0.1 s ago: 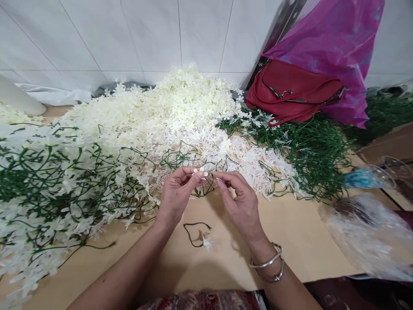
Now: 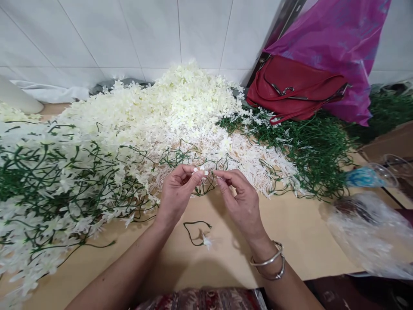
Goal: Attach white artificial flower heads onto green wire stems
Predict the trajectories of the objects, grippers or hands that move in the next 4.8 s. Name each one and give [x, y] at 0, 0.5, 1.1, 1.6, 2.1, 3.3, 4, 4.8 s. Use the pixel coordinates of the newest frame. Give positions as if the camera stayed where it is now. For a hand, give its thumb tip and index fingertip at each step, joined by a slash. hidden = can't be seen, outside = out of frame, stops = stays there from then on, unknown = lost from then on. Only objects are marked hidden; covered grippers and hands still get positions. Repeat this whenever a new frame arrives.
white artificial flower head: [201, 171] [204, 173] [204, 175] [215, 177] [213, 177] [234, 173] [224, 178] [226, 176]
left hand: [206, 171]/[200, 175] [210, 174]/[202, 176] [211, 174]/[206, 176] [216, 183]/[216, 178] [216, 179]/[217, 181] [207, 240]/[209, 234] [205, 209]/[209, 207] [211, 215]/[212, 216]
right hand: [219, 179]/[212, 173] [220, 179]/[214, 173] [216, 181]/[216, 178] [218, 179]/[220, 176] [216, 178]/[213, 173] [233, 171]/[238, 175] [224, 175]/[226, 177] [224, 176]/[226, 176]

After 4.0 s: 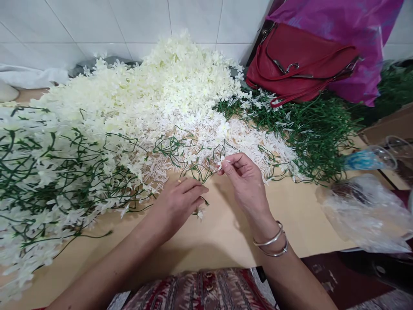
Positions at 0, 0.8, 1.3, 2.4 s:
white artificial flower head: [221, 165] [222, 163] [220, 166] [201, 180]
green wire stem with a white flower: [197, 209] [197, 209] [198, 198] [188, 189]
left hand: [201, 197]/[205, 195] [208, 203]/[209, 203] [199, 188]/[202, 188] [198, 180]/[197, 185]
right hand: [220, 162]/[223, 164] [221, 162]/[223, 163] [218, 165]/[220, 164] [199, 179]/[201, 180]

